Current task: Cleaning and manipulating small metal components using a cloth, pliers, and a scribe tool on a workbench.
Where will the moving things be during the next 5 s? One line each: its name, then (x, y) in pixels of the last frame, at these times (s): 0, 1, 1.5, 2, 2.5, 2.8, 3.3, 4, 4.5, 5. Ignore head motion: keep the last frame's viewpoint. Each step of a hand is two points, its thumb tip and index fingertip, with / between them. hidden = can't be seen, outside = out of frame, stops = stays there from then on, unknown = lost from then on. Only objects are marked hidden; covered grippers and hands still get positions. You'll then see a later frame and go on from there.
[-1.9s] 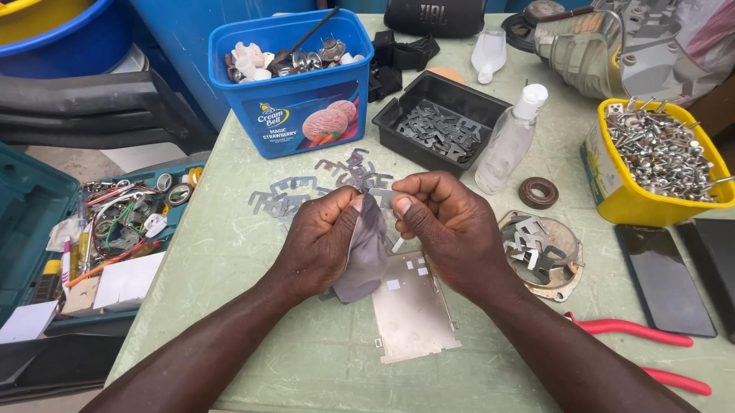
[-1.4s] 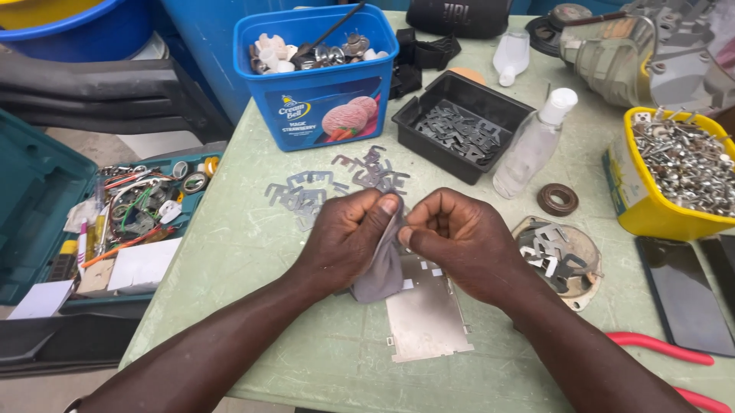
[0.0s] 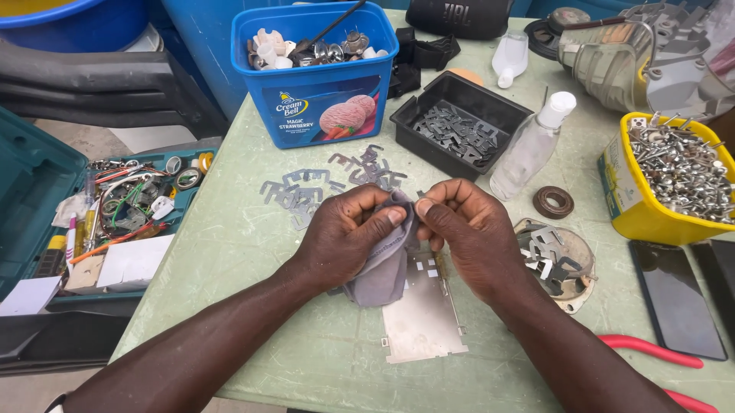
grey-purple cloth: (382, 258) (374, 255) (372, 256) (306, 181) (293, 170) (300, 168) (313, 183) (329, 200) (367, 241) (369, 243)
E-shaped metal piece: (417, 203) (395, 208) (400, 212) (565, 243) (554, 241) (547, 240) stops
E-shaped metal piece: hidden hidden hidden (391, 244) (391, 244) (379, 249) (359, 256) (373, 256) (398, 209) (403, 198)
left hand: (398, 209)/(402, 218) (385, 197)/(380, 223) (386, 199)/(373, 233) (303, 149)/(327, 143) (247, 111)/(303, 132) (266, 125)/(288, 129) (291, 130)/(312, 133) (310, 141)/(337, 147) (368, 224)/(392, 223) (400, 216)/(385, 209)
right hand: (422, 207)/(424, 206) (402, 218)/(401, 211) (410, 210)/(408, 212) (579, 228)/(571, 234) (444, 216)/(433, 207) (366, 255)/(363, 239) (368, 265)/(368, 255) (381, 264)/(380, 259) (414, 210)/(406, 189) (406, 210)/(405, 190)

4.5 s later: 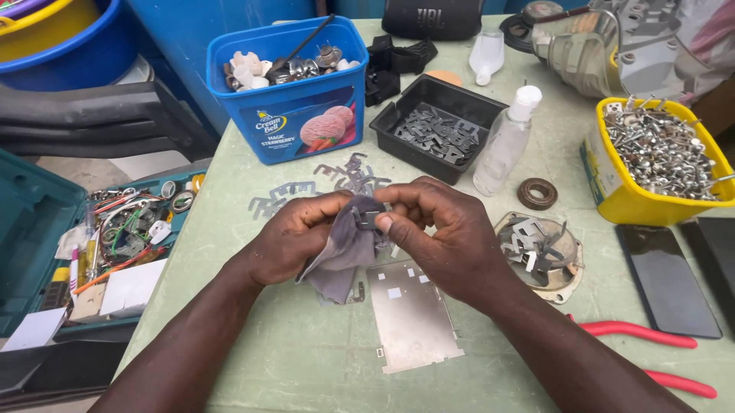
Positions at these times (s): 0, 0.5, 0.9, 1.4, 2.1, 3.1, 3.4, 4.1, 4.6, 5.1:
grey-purple cloth: (345, 250) (348, 252) (359, 249) (359, 253) (370, 262) (356, 269) (355, 267) (351, 269) (351, 269) (363, 273)
E-shaped metal piece: (370, 217) (375, 205) (376, 208) (376, 207) (377, 205) (372, 215) (370, 219) (364, 225) (359, 228) (371, 232)
left hand: (344, 234)/(369, 231) (376, 223)/(362, 217) (367, 207)/(372, 216) (362, 206)/(371, 221) (367, 206)/(369, 218) (373, 223)/(354, 226) (368, 217)/(357, 220) (368, 219)/(357, 225) (369, 223)/(357, 226) (377, 235)/(360, 237)
right hand: (386, 216)/(378, 197) (380, 216)/(378, 197) (387, 211)/(386, 204) (390, 211)/(390, 204) (392, 212)/(388, 211) (390, 214)/(385, 206) (390, 217)/(391, 211) (385, 225)/(385, 205) (378, 230)/(371, 209) (611, 332)/(624, 306)

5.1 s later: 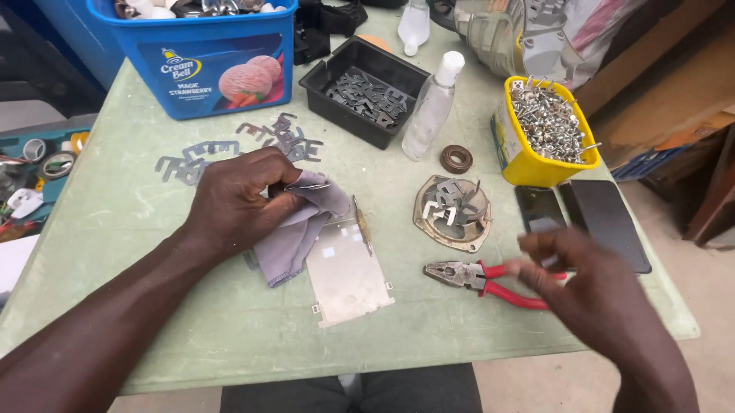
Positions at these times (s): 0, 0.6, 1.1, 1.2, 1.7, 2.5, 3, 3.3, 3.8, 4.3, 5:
grey-purple cloth: (296, 229) (292, 225) (286, 230) (282, 231) (276, 236) (280, 229) (280, 232) (284, 235) (290, 234) (284, 225) (295, 220)
E-shaped metal piece: (305, 186) (300, 177) (302, 179) (302, 179) (296, 185) (306, 195) (315, 191) (318, 193) (321, 197) (308, 182) (296, 169)
red-handled pliers: (485, 279) (497, 301) (350, 282) (339, 273) (330, 262) (348, 277) (364, 279) (361, 271) (365, 268) (363, 269) (467, 247)
left hand: (311, 191)/(293, 193) (311, 185)/(291, 185) (313, 188)/(284, 189) (306, 186)/(283, 188) (306, 190)/(281, 194) (303, 186)/(309, 176) (311, 196)/(314, 188) (324, 202)/(324, 193) (297, 196)/(312, 194) (300, 182)/(300, 180) (308, 179)/(295, 182)
right hand: (512, 268)/(521, 248) (480, 317)/(517, 340) (370, 323)/(337, 294) (352, 308)/(321, 284) (343, 301)/(315, 286) (360, 312)/(352, 328) (382, 322)/(349, 314) (371, 312)/(338, 307) (369, 308)/(340, 299) (367, 309)/(339, 293) (405, 271)/(407, 271)

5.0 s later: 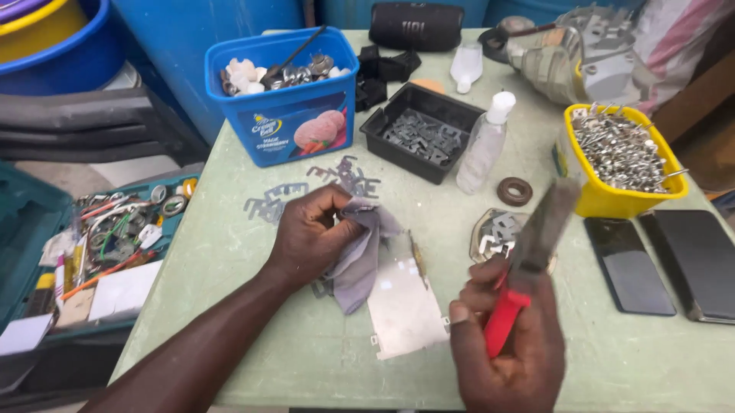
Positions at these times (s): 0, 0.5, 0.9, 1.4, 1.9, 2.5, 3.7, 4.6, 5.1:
grey-purple cloth: (359, 256) (376, 281) (348, 275) (355, 247) stops
E-shaped metal piece: (361, 210) (406, 263) (409, 300) (406, 289) (395, 301) (394, 324) (394, 324) (399, 316) (400, 315)
red-handled pliers: (518, 287) (430, 236) (422, 272) (424, 267) (456, 284) (530, 321) (525, 316) stops
brass scribe tool: (418, 258) (418, 258) (418, 258) (418, 258) (418, 258) (418, 258) (433, 258) (449, 318) (463, 312)
left hand: (370, 217)/(359, 219) (402, 273)/(404, 266) (344, 239)/(378, 218) (400, 301)/(401, 291) (394, 295)/(392, 297) (386, 267)/(399, 262) (383, 301)/(388, 302) (388, 319)/(396, 312) (388, 317)/(396, 310)
right hand: (462, 306)/(464, 306) (418, 275)/(419, 267) (429, 316)/(431, 309) (429, 305)/(448, 312) (449, 328)/(464, 313) (538, 346)/(544, 331) (455, 277)/(444, 257) (465, 336)/(447, 308) (473, 314)/(453, 310)

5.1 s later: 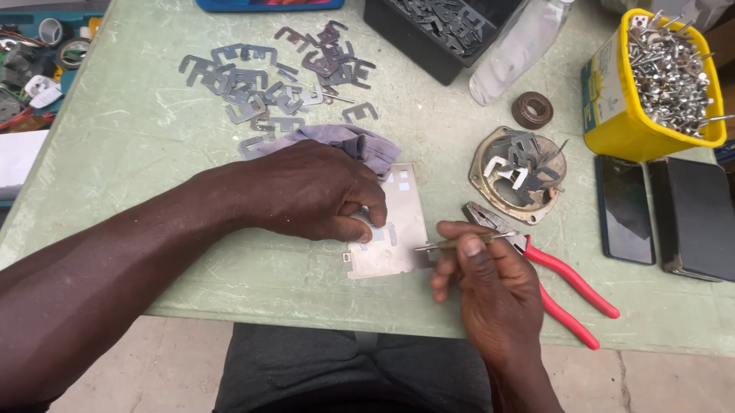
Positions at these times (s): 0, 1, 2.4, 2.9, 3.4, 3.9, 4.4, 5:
brass scribe tool: (463, 242) (429, 254) (429, 256) (429, 252) (428, 246) (426, 250) (423, 242) (421, 244)
left hand: (364, 235)/(374, 229) (370, 226)/(369, 227) (371, 229)/(373, 227) (370, 228)/(364, 228) (374, 226)/(352, 232) (369, 230)/(363, 230) (367, 231)/(374, 226) (370, 230)/(351, 233)
right hand: (466, 244)/(441, 236) (428, 265)/(426, 222) (417, 256)/(419, 247) (416, 254)/(417, 242) (414, 249)/(415, 238) (414, 253)/(413, 245) (410, 247)/(413, 237) (409, 249)/(412, 239)

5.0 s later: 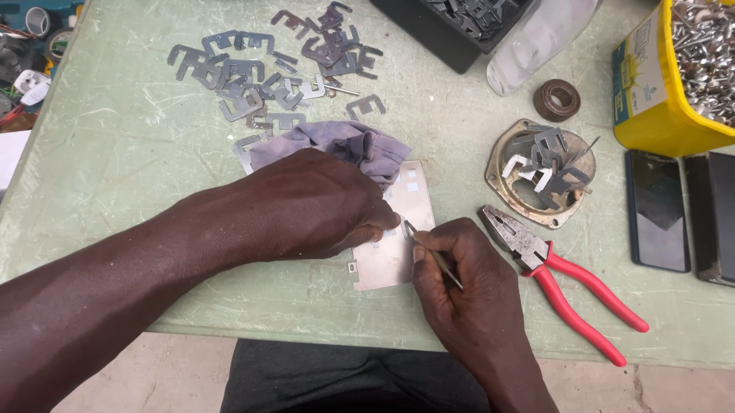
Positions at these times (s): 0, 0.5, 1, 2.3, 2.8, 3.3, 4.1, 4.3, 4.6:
brass scribe tool: (435, 256) (430, 268) (425, 262) (425, 264) (427, 261) (425, 256) (428, 243) (426, 256) (416, 260)
left hand: (378, 235)/(358, 238) (379, 238)/(371, 234) (375, 235)/(345, 235) (374, 234)/(352, 234) (374, 233)/(352, 232) (381, 227)/(383, 223) stops
right hand: (421, 257)/(424, 246) (418, 267)/(416, 259) (412, 264)/(413, 249) (413, 266)/(411, 256) (413, 264)/(412, 252) (417, 251)/(414, 245) (413, 254)/(415, 230) (415, 258)/(413, 244) (404, 258)/(401, 248)

